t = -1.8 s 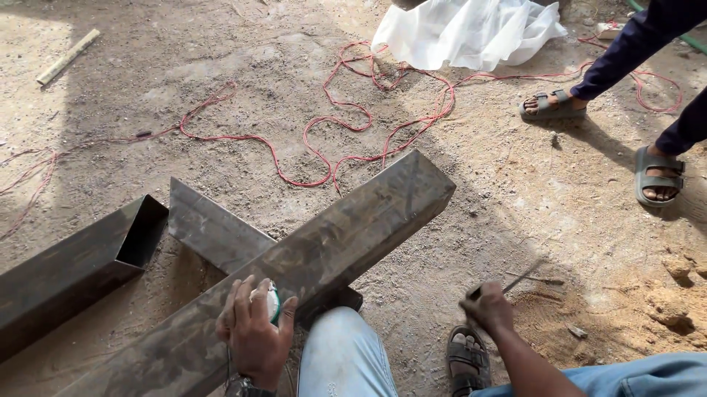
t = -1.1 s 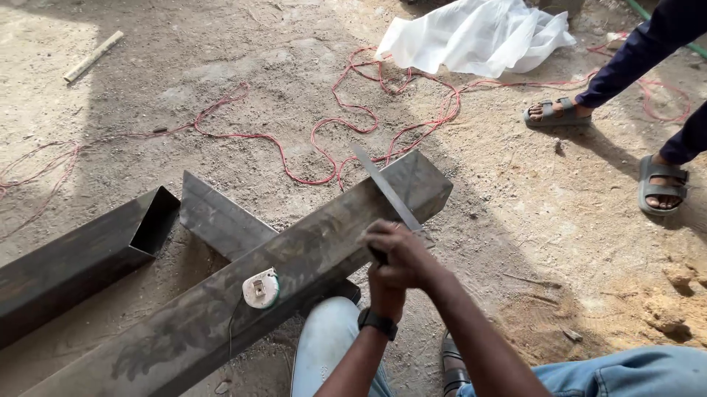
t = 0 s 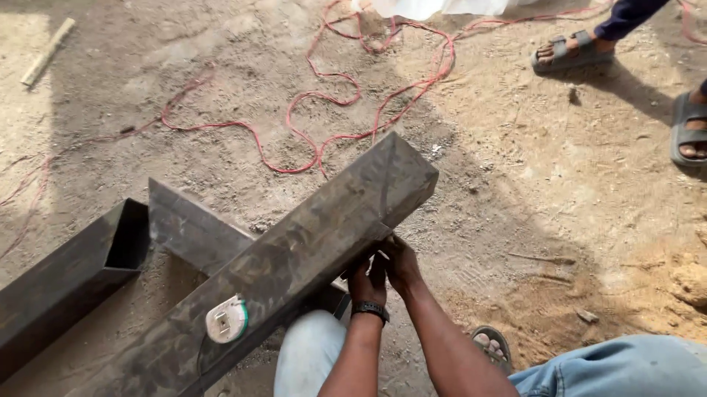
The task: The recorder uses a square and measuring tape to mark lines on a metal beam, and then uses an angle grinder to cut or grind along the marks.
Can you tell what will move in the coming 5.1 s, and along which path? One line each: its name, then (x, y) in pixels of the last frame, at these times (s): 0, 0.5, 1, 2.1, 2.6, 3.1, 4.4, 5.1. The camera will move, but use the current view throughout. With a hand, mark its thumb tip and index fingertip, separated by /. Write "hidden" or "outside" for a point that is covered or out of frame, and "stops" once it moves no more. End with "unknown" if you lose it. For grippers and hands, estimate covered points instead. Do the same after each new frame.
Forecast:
metal try square: (372, 237) (379, 237) (382, 227) stops
left hand: (366, 259)/(365, 249) (357, 262)/(356, 255) (360, 260)/(342, 255) stops
right hand: (384, 241)/(379, 234) (390, 235)/(379, 234) (390, 233)/(380, 233) (390, 233)/(381, 231) (390, 232)/(381, 231) (405, 235)/(402, 228) (402, 219)/(401, 223) (401, 233)/(400, 232)

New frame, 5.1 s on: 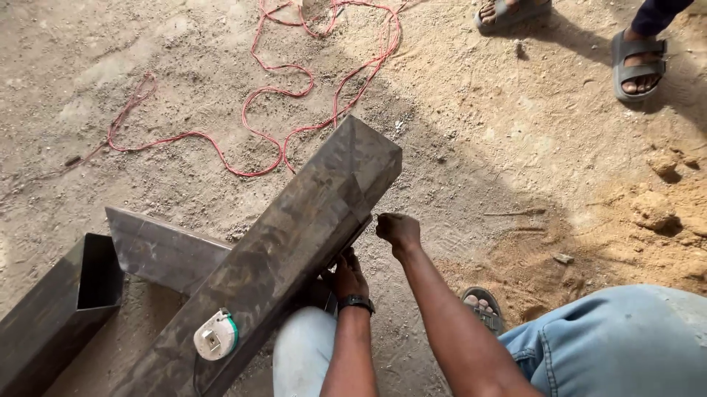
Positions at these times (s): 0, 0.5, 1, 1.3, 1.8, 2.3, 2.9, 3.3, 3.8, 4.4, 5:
metal try square: (358, 211) (360, 205) (361, 206) (379, 189) (409, 142) (335, 152) (351, 160) stops
left hand: (340, 252)/(325, 252) (343, 252)/(326, 252) (342, 249)/(325, 251) (360, 245)/(351, 247) (372, 213)/(343, 200) (343, 181)/(329, 178) (356, 193)/(336, 165) stops
right hand: (379, 214)/(378, 214) (378, 209)/(377, 211) (373, 178)/(378, 185) (421, 189)/(415, 186) (424, 154)/(416, 164) (382, 159)/(379, 171) (433, 142)/(433, 141) (432, 149)/(432, 137) (392, 132)/(392, 125) (361, 91)/(361, 88) (357, 91)/(358, 92)

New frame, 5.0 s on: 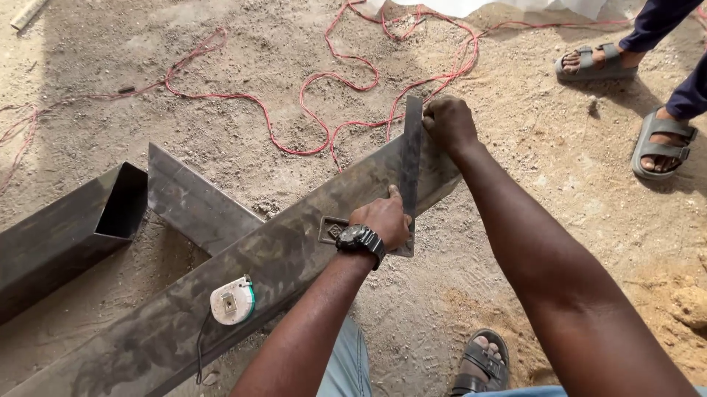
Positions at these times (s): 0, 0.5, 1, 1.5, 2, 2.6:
metal try square: (409, 182) (408, 181) (405, 192) (408, 185) (403, 180) (403, 206)
right hand: (425, 115)/(426, 117) (420, 118)/(423, 124) (421, 199)/(429, 208) (438, 127)/(439, 124) (428, 117)/(427, 114) (446, 258)/(449, 263)

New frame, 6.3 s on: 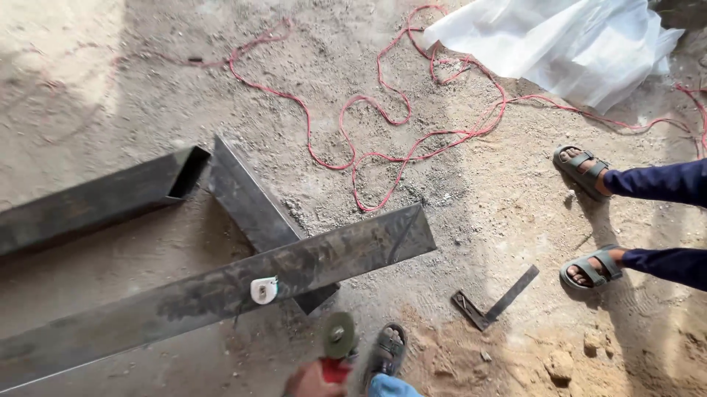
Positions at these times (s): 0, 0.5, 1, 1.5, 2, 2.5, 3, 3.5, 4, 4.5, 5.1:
red angle grinder: (336, 362) (507, 390) (433, 378) (416, 326) (403, 293) (405, 286) stops
left hand: (346, 383)/(344, 363) outside outside (388, 377)/(379, 357) (402, 295)/(394, 289) (401, 280)/(402, 279) stops

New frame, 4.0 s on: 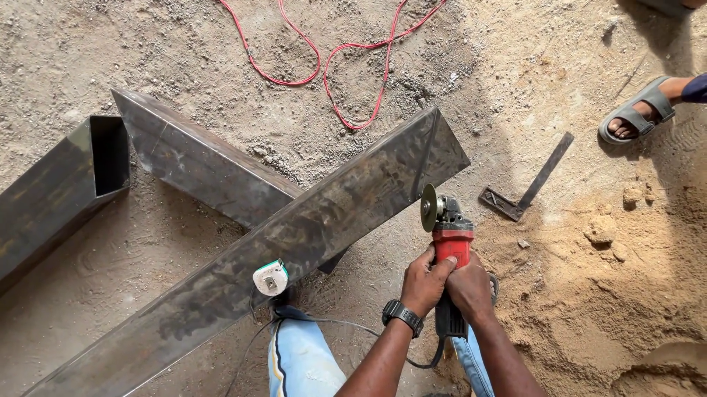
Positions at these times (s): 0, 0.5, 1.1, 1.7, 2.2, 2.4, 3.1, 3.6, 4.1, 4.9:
red angle grinder: (451, 250) (453, 249) (451, 245) (451, 241) (453, 230) stops
left hand: (452, 260)/(446, 242) (452, 259)/(447, 243) (452, 254)/(448, 245) (454, 250)/(443, 244) (478, 289)/(468, 247) (480, 287)/(468, 245) (483, 284)/(468, 247) (486, 280)/(469, 248) (487, 279)/(469, 247) (487, 273)/(470, 243)
right hand: (443, 263)/(453, 261) (447, 261)/(455, 262) (448, 254)/(451, 259) (447, 255)/(449, 260) (459, 242)/(450, 241) (451, 245)/(452, 238) (462, 243)/(454, 242) (463, 244)/(453, 243) (454, 252)/(453, 249) (470, 243)/(459, 247)

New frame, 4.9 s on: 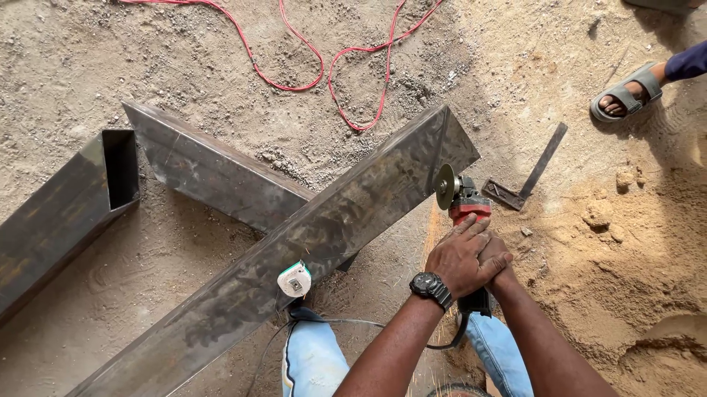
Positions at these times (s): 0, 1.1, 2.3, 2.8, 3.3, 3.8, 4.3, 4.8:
left hand: (510, 259)/(488, 231) (511, 253)/(489, 230) (511, 249)/(489, 226) stops
right hand: (482, 233)/(472, 237) (479, 228)/(471, 232) (481, 226)/(473, 229) (481, 228)/(472, 228) (479, 228)/(472, 228) (480, 228)/(470, 226) (481, 230)/(473, 224) (489, 225)/(475, 221)

